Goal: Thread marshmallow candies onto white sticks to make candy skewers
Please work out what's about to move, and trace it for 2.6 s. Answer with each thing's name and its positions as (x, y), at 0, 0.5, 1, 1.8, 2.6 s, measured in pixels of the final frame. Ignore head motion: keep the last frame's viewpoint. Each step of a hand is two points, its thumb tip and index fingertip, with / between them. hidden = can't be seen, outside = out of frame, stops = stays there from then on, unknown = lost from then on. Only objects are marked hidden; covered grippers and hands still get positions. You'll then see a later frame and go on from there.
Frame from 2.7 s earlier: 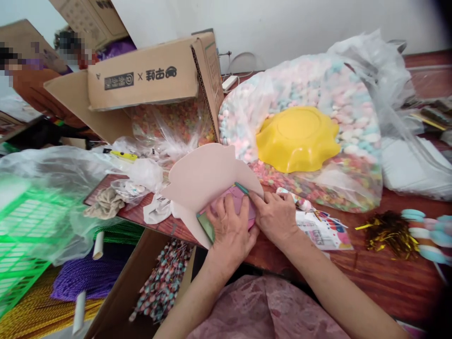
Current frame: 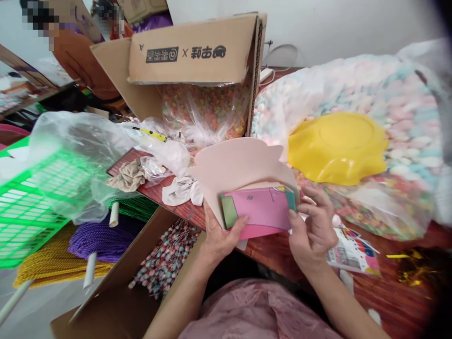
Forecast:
pink cardboard candy box with scalloped flap: (249, 191) (252, 192) (247, 196) (259, 199) (253, 190)
right hand: (292, 211)/(295, 210) (301, 229)/(303, 229) (293, 242)/(295, 224) (314, 243)/(311, 215) (290, 236)/(307, 214)

